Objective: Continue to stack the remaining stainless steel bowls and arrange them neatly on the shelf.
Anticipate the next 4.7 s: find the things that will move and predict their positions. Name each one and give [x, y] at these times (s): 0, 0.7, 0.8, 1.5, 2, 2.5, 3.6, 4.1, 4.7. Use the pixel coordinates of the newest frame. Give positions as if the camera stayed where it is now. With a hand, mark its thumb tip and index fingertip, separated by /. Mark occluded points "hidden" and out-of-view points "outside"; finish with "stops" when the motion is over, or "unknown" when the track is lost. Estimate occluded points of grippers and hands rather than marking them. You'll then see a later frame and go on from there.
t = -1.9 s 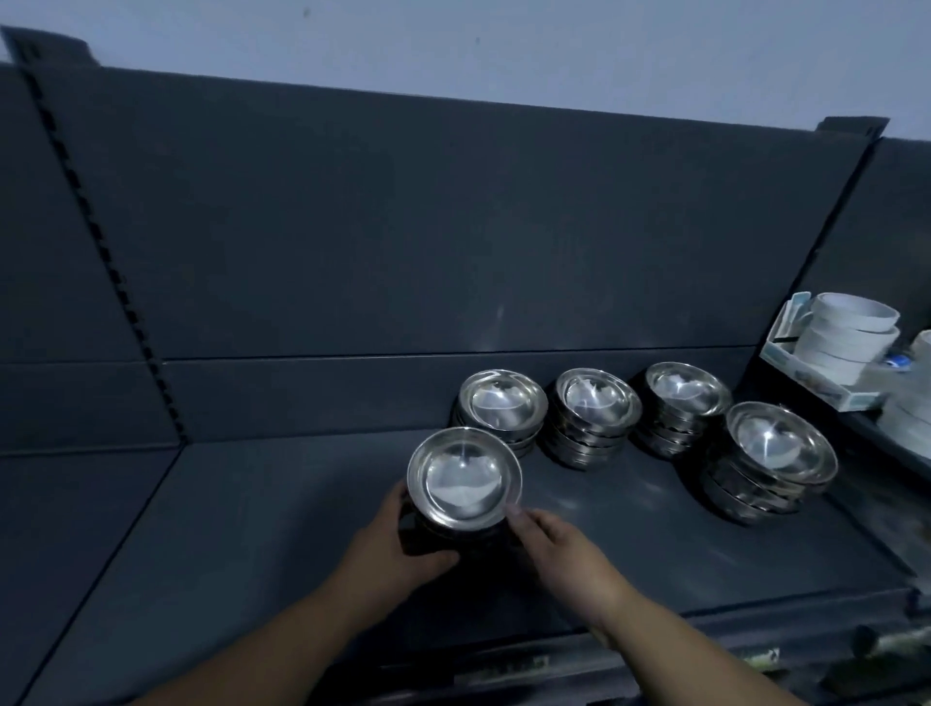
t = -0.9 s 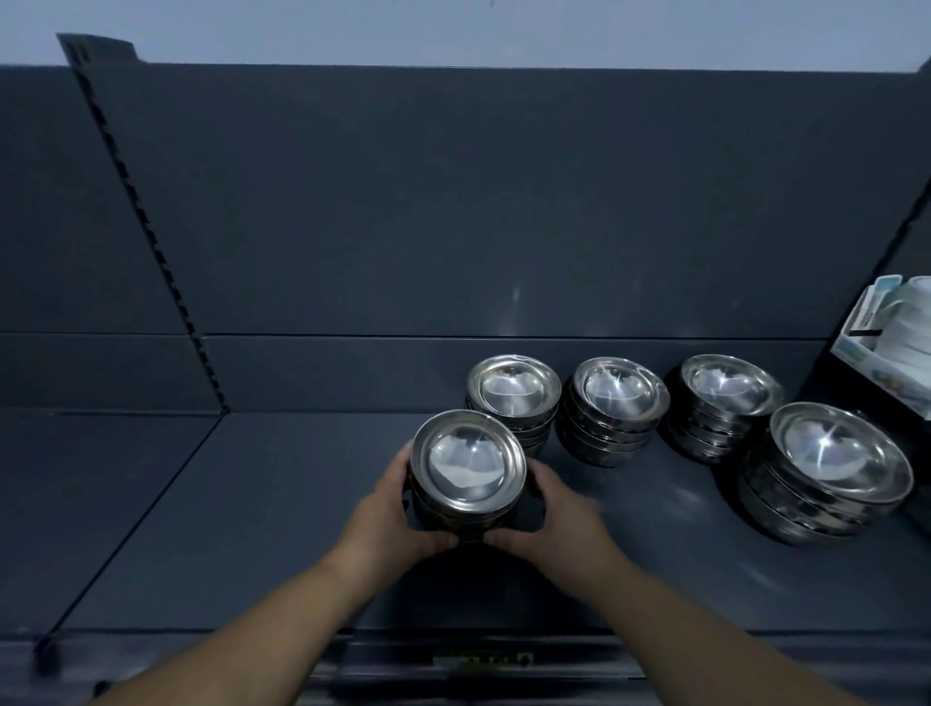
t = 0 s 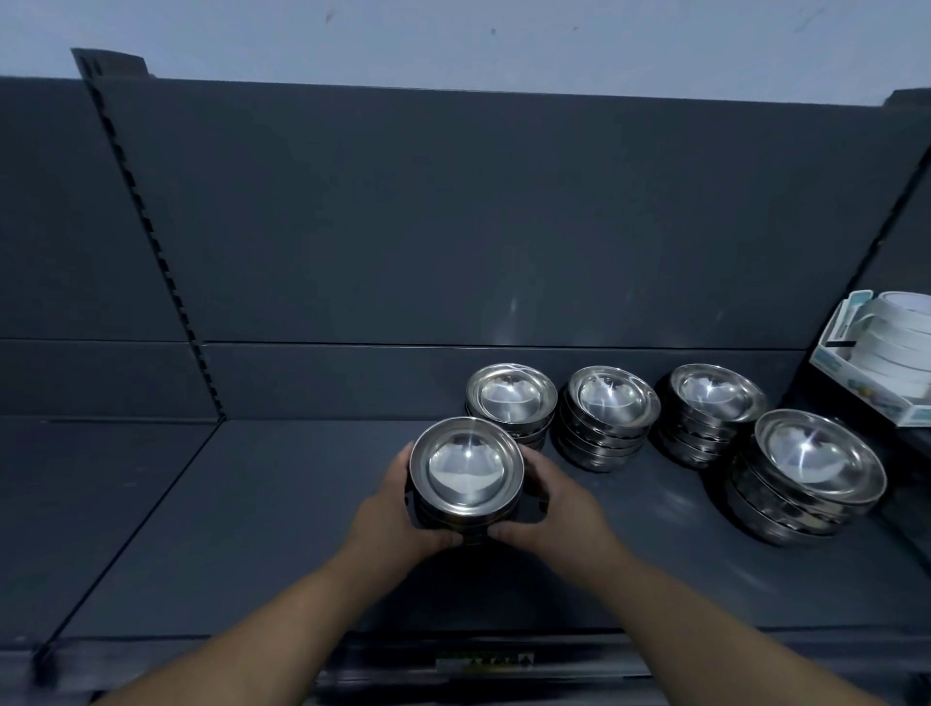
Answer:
stack of stainless steel bowls: [467, 477] [467, 477] [467, 478] [468, 479] [460, 482] [324, 490] [246, 511] [251, 505] [239, 504]
left hand: [464, 547]/[433, 441] [469, 523]/[416, 429] [470, 525]/[418, 432] [459, 537]/[433, 446] [458, 560]/[424, 469] [250, 555]/[252, 478] [99, 502]/[138, 475] [121, 509]/[139, 465] [141, 523]/[162, 455]
right hand: [488, 539]/[503, 449] [487, 517]/[508, 440] [489, 519]/[509, 438] [515, 476]/[507, 453] [491, 476]/[486, 465] [314, 495]/[322, 478] [174, 513]/[215, 487] [175, 517]/[220, 488] [262, 576]/[318, 535]

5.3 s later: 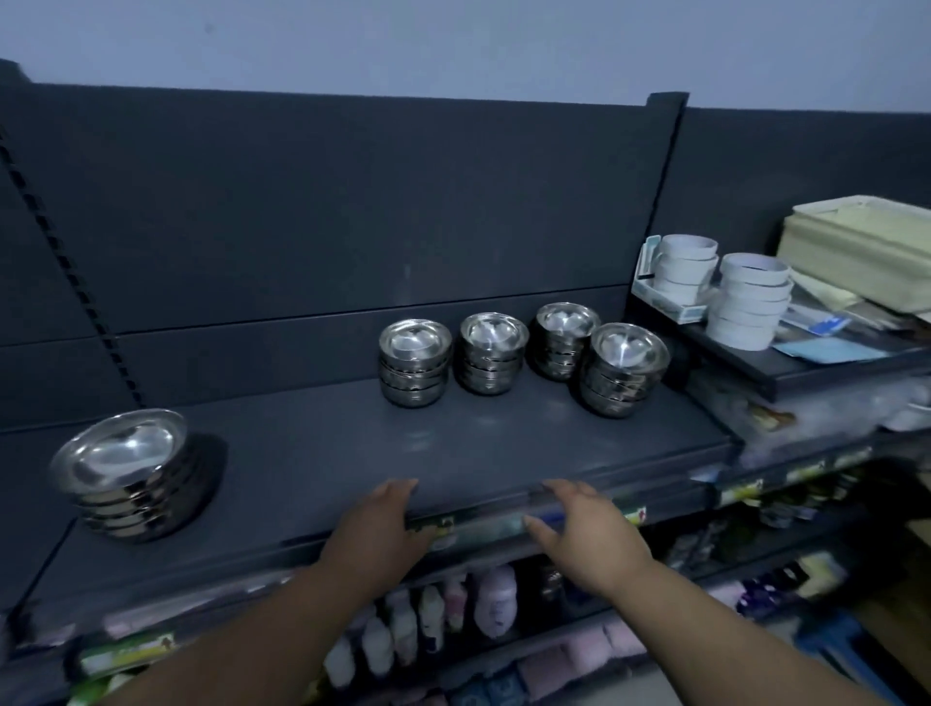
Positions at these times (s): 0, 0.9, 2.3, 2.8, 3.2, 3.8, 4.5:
stack of stainless steel bowls: [415, 361] [415, 361] [324, 430] [293, 439] [288, 435] [281, 440] [286, 442]
left hand: [437, 522]/[414, 471] [406, 409]/[375, 365] [339, 487]/[287, 434] [303, 503]/[249, 436] [294, 481]/[254, 420] [298, 490]/[246, 421] [289, 485]/[228, 419]
right hand: [524, 514]/[543, 476] [446, 403]/[465, 381] [374, 474]/[364, 434] [323, 483]/[340, 430] [315, 479]/[324, 412] [321, 476]/[324, 411] [318, 481]/[330, 421]

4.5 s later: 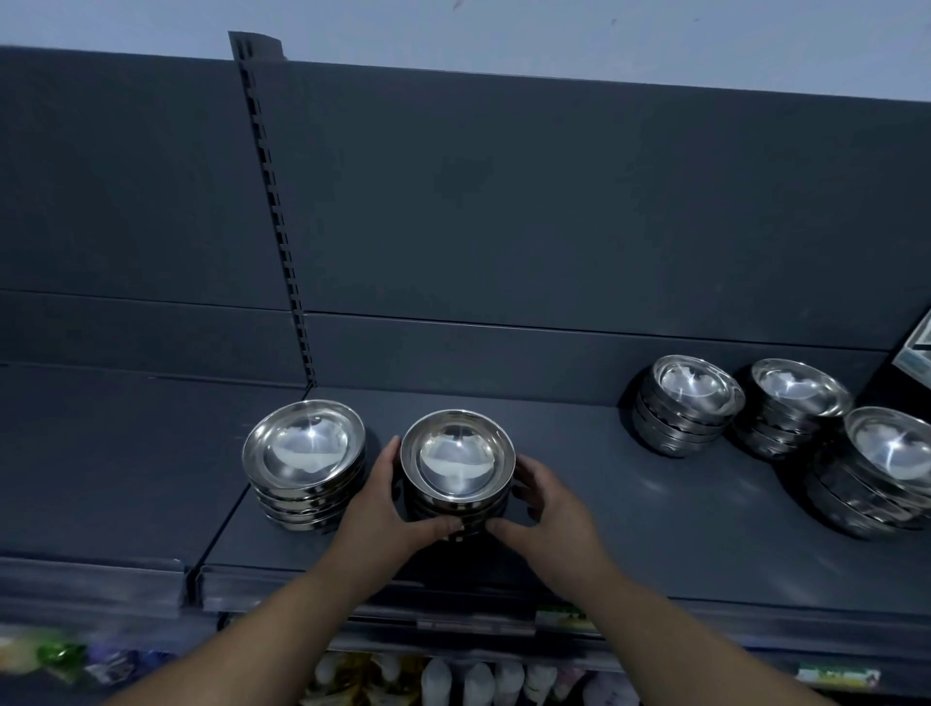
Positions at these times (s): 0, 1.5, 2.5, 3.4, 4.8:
left hand: [460, 528]/[404, 431] [459, 508]/[408, 417] [463, 521]/[403, 417] [460, 508]/[406, 413] [493, 596]/[457, 540]
right hand: [485, 527]/[504, 457] [485, 507]/[507, 438] [477, 525]/[500, 440] [477, 513]/[503, 443] [575, 581]/[592, 524]

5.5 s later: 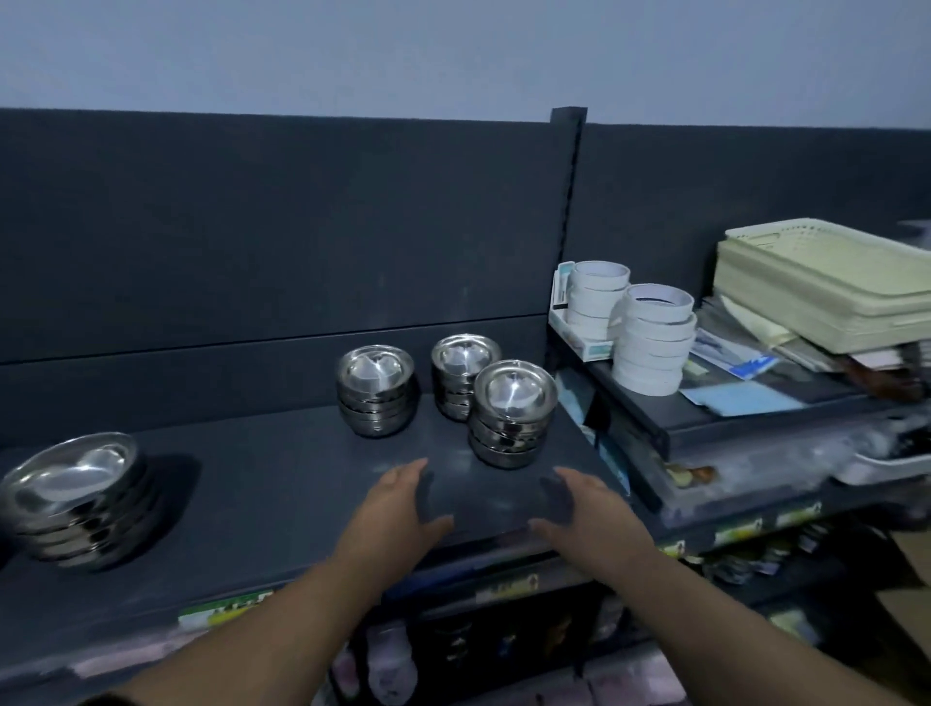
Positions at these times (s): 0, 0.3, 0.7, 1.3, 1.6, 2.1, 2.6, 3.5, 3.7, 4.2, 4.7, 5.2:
stack of stainless steel bowls: [512, 412] [512, 412] [513, 412] [458, 430] [366, 443] [253, 466] [241, 462] [238, 464] [237, 462] [242, 464] [237, 464] [228, 461]
left hand: [454, 513]/[424, 451] [478, 468]/[451, 413] [494, 472]/[470, 411] [462, 498]/[424, 442] [373, 516]/[333, 462] [242, 541]/[216, 484] [240, 530]/[198, 447] [249, 523]/[194, 447] [244, 513]/[181, 440] [242, 527]/[192, 452] [239, 521]/[185, 447] [234, 505]/[180, 432]
right hand: [526, 520]/[552, 465] [530, 472]/[560, 422] [520, 468]/[541, 422] [479, 495]/[485, 431] [388, 511]/[399, 448] [267, 536]/[299, 466] [252, 528]/[289, 448] [261, 520]/[287, 434] [258, 513]/[285, 433] [264, 522]/[291, 445] [254, 517]/[287, 439] [250, 518]/[276, 432]

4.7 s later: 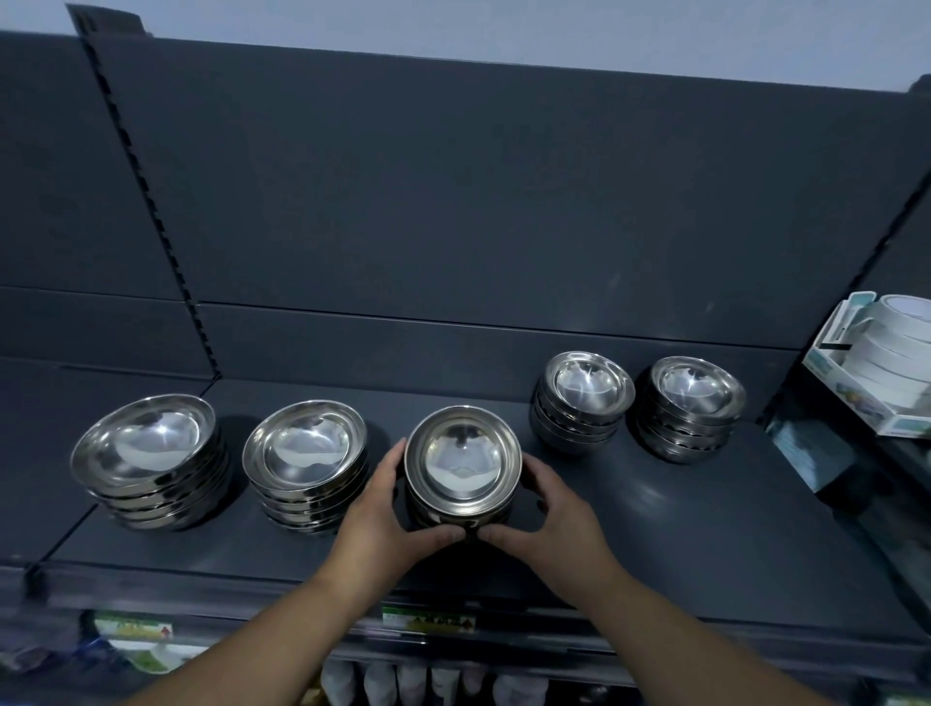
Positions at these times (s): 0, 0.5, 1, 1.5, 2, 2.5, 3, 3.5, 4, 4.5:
left hand: [464, 538]/[410, 436] [466, 521]/[411, 420] [470, 515]/[412, 406] [468, 512]/[410, 422] [462, 528]/[414, 434] [459, 547]/[405, 445] [452, 548]/[406, 458] [451, 534]/[413, 444] [456, 522]/[406, 429] [456, 518]/[419, 430]
right hand: [477, 536]/[508, 451] [479, 540]/[510, 446] [482, 511]/[508, 432] [480, 509]/[503, 447] [488, 528]/[509, 449] [493, 543]/[515, 453] [486, 562]/[507, 480] [480, 533]/[504, 457] [475, 522]/[504, 448] [476, 520]/[506, 448]

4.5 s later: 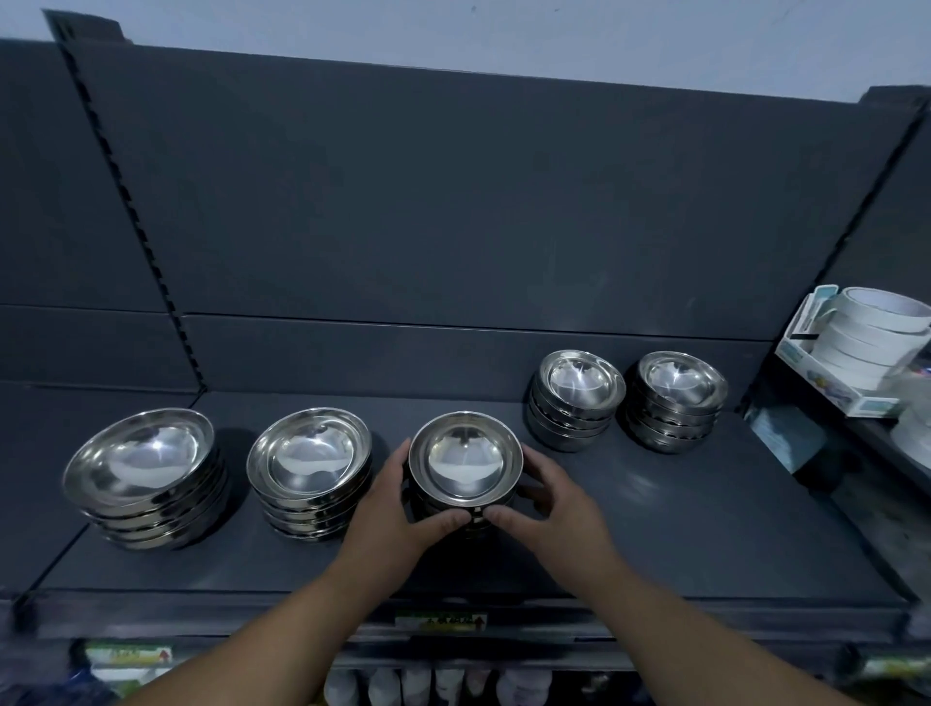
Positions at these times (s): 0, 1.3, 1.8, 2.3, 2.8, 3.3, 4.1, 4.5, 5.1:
stack of stainless steel bowls: [676, 400] [676, 400] [676, 400] [676, 400] [691, 407] [756, 469] [794, 486] [798, 489] [808, 489]
left hand: [466, 517]/[423, 432] [705, 554]/[656, 466] [715, 514]/[662, 453] [672, 462]/[633, 414] [691, 476]/[641, 416] [751, 544]/[708, 481] [820, 548]/[716, 478] [818, 558]/[730, 481] [811, 555]/[717, 457]
right hand: [484, 518]/[508, 446] [767, 567]/[781, 516] [790, 523]/[794, 473] [712, 448]/[718, 409] [726, 456]/[716, 413] [793, 532]/[780, 477] [813, 543]/[812, 472] [813, 549]/[815, 478] [824, 547]/[842, 475]

